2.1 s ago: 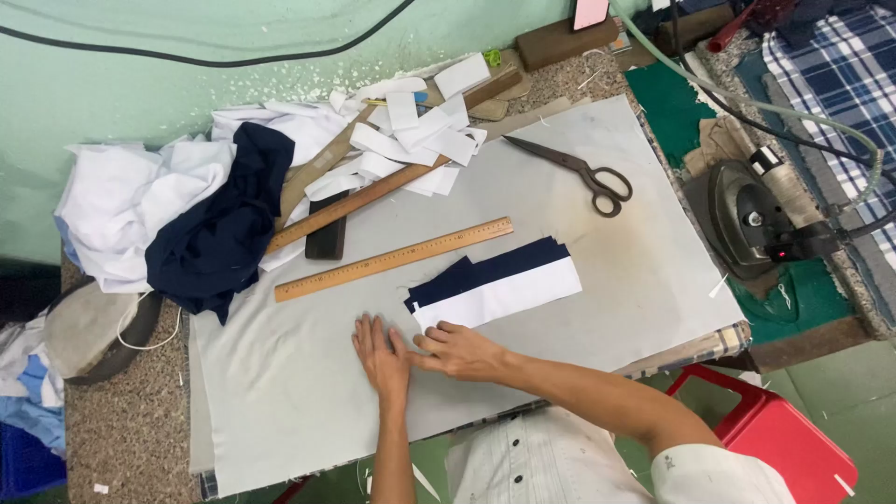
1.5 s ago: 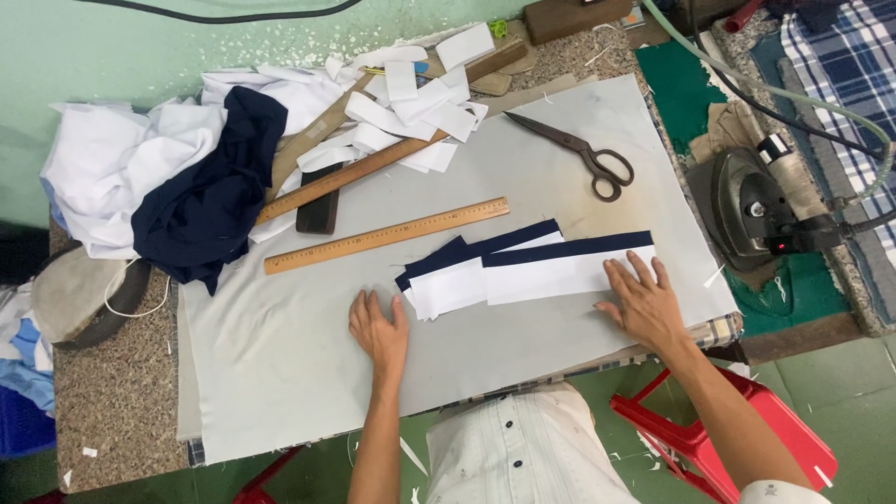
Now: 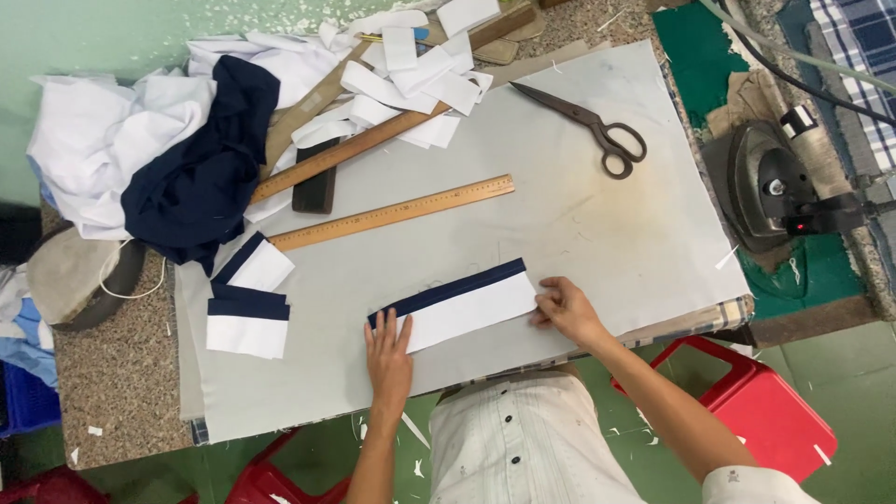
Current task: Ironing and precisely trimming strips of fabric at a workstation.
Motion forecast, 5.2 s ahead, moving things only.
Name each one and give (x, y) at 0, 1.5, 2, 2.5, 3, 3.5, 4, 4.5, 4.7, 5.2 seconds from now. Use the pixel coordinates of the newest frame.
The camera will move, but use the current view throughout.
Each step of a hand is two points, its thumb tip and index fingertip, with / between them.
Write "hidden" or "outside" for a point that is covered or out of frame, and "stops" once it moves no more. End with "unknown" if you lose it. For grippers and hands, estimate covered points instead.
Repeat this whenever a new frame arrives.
long white fabric strip with navy edge: (455, 305) (405, 275) (395, 271) (396, 273) (403, 283) (437, 291) (437, 291) (437, 291) (437, 291) (384, 324)
large dark tailor's scissors: (591, 120) (511, 336) (496, 318) (538, 289) (513, 141) (533, 136) stops
steam iron with hose: (777, 186) (777, 186) (777, 186) (777, 186) (777, 186) (728, 225) (732, 221) (752, 219) (752, 231) (580, 271)
left hand: (398, 345)/(408, 319) (491, 311)/(478, 291) (481, 308)/(480, 298) (484, 311)/(482, 300) (501, 314)/(480, 287) (733, 437)/(750, 422) (660, 363)/(659, 330) (638, 346)/(635, 321) (452, 321)/(434, 303) (330, 338)/(312, 339)
right hand: (540, 295)/(540, 285) (544, 388)/(536, 408) (508, 360)/(512, 367) (528, 343)/(536, 343) (519, 205)/(522, 181) (741, 185)/(767, 157) (740, 167)/(762, 162) (757, 164)/(791, 165) (737, 189)/(776, 197) (537, 259)/(566, 249)

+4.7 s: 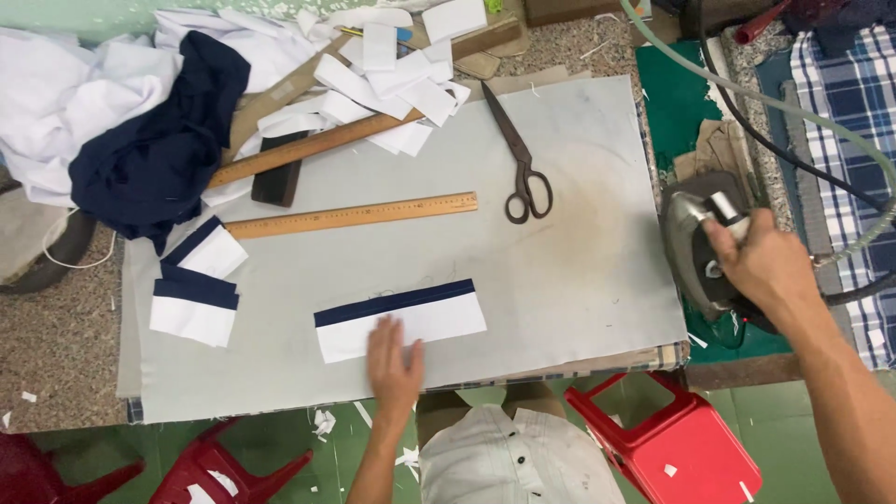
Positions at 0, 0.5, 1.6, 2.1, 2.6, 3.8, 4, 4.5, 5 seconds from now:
long white fabric strip with navy edge: (399, 321) (346, 338) (319, 338) (324, 343) (333, 338) (405, 304) stops
steam iron with hose: (721, 259) (543, 296) (508, 304) (560, 295) (567, 285) (572, 292) (531, 312) (382, 331) (352, 339)
left hand: (416, 342)/(398, 322) (288, 347)/(269, 347) (351, 346)/(332, 332) (413, 381)/(401, 366) (425, 355)/(407, 341) (352, 363)/(332, 334) (246, 369)/(211, 365) (282, 340)/(251, 324) (289, 347)/(261, 327)
right hand: (712, 228)/(748, 237) (506, 286)/(537, 275) (469, 290)/(500, 284) (568, 336)/(569, 289) (537, 266)/(571, 258) (547, 268)/(575, 244) (504, 304)/(536, 287) (347, 340)/(378, 327) (314, 353)/(343, 332)

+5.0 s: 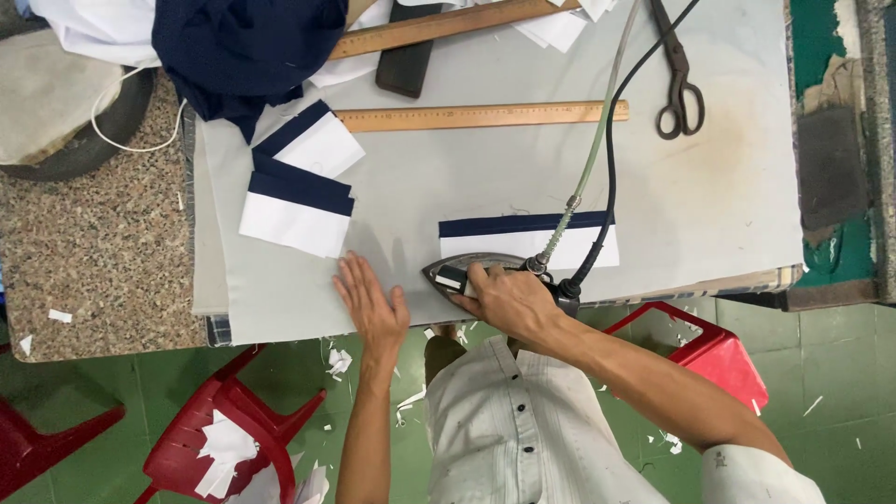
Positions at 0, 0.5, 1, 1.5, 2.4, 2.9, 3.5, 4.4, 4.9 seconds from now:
long white fabric strip with navy edge: (528, 241) (509, 252) (530, 233) stops
steam iron with hose: (494, 283) (583, 277) (703, 269) (742, 240) (738, 221) (717, 208) (725, 220) stops
white interfacing strip: hidden hidden hidden hidden outside (474, 167) (567, 232) (550, 195) (525, 242)
left hand: (399, 283)/(361, 256) (466, 290)/(429, 254) (461, 287)/(433, 253) (451, 228)/(431, 209) outside (462, 181)/(454, 154) (563, 257)/(514, 208) (475, 184)/(482, 184) (457, 252)/(447, 262)
right hand: (456, 295)/(484, 273) (550, 286)/(578, 271) (688, 272)/(715, 261) (741, 216)/(765, 225) (718, 207)/(749, 201) (701, 182)/(734, 184) (620, 254)/(613, 226) (629, 228)/(626, 223) (588, 247)/(608, 227)

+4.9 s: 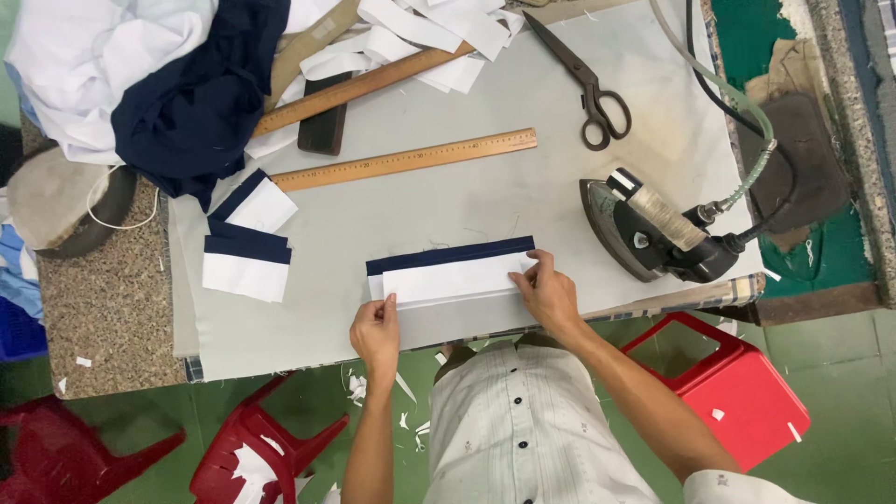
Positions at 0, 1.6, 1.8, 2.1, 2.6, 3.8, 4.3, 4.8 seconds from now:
steam iron with hose: (650, 234) (650, 234) (650, 234) (650, 234) (618, 245) (587, 264) (528, 271) (526, 274)
white interfacing strip: (458, 279) (419, 275) (416, 272) (420, 288) stops
left hand: (392, 296)/(387, 306) (390, 302)/(378, 288) (426, 310)/(406, 294) (463, 326)/(437, 293) stops
right hand: (513, 277)/(533, 255) (504, 452)/(482, 435) (594, 459)/(588, 431) (625, 288)/(622, 262) (630, 293)/(645, 244) (554, 265)/(571, 229) (491, 294)/(495, 255) (487, 294)/(505, 262)

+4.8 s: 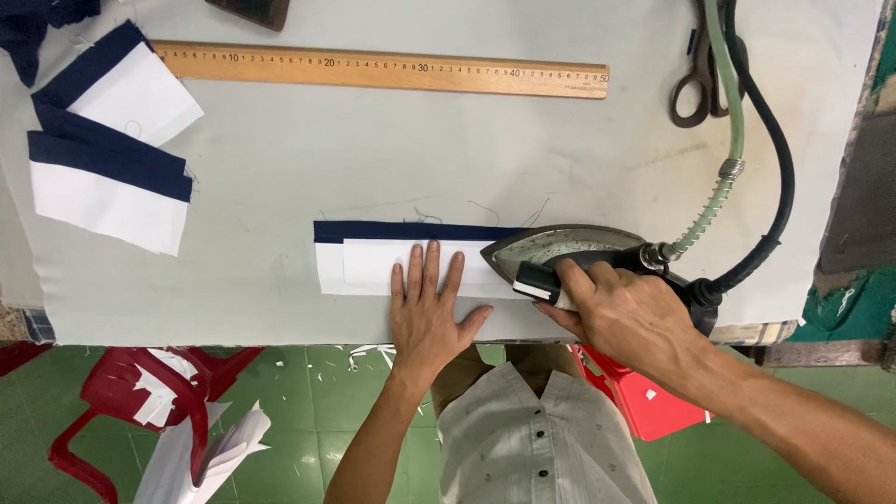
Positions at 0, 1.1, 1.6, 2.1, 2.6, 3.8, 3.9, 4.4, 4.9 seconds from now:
steam iron with hose: (588, 276) (736, 307) (725, 298) (602, 280) (584, 272) (594, 280) (640, 294) (797, 302) (762, 286)
white interfacing strip: (437, 263) (456, 271) (454, 267) (455, 268) (454, 262) (459, 264) (458, 268) (462, 266) (470, 263)
left hand: (492, 308)/(458, 255) (504, 316)/(470, 260) (506, 311)/(474, 259) (504, 310)/(474, 258) (456, 295)/(422, 249) (448, 293)/(418, 250) (447, 295)/(417, 252) (451, 292)/(424, 253) (457, 291)/(429, 250)
right hand: (547, 310)/(579, 271) (729, 319)/(772, 287) (708, 314)/(744, 276) (561, 325)/(585, 274) (551, 308)/(579, 273) (555, 309)/(586, 274) (605, 319)/(637, 286) (793, 361)/(859, 317) (751, 294)/(787, 250)

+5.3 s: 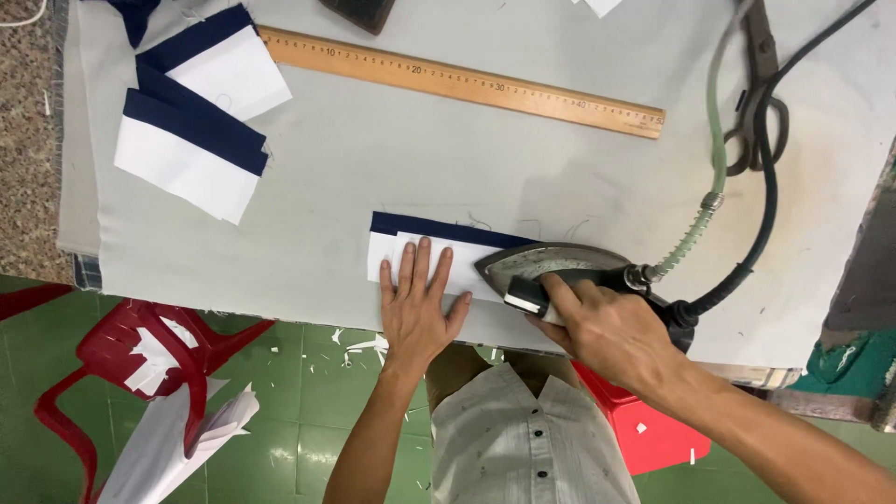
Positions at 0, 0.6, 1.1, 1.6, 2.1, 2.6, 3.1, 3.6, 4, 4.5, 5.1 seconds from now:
steam iron with hose: (574, 288) (569, 281) (568, 280) (539, 270) (536, 273) (513, 267) (517, 267) (490, 257) (487, 246) (518, 250) (531, 248)
white interfacing strip: (465, 263) (465, 262) (464, 263) (441, 257) (436, 258) (427, 257) (427, 254) (425, 244) stops
dark wooden block: (360, 13) (360, 13) (360, 13) (360, 13) (360, 13) (360, 13) (360, 13) (360, 13) (360, 13) outside (292, 136)
left hand: (467, 294)/(447, 250) (458, 288)/(436, 246) (458, 286)/(437, 246) (441, 282)/(417, 241) (431, 279)/(404, 239) (432, 279)/(404, 239) (426, 280)/(401, 240) (429, 276)/(400, 237) (391, 230)/(349, 196) outside (269, 188)/(249, 155)
right hand: (542, 322)/(561, 279) (537, 316)/(555, 281) (536, 312)/(556, 277) (505, 300)/(528, 266) (495, 308)/(523, 263) (472, 293)/(502, 256) (476, 294)/(505, 254) (451, 281)/(480, 243) (437, 269)/(474, 247) (454, 277)/(486, 254) (469, 278)/(493, 233)

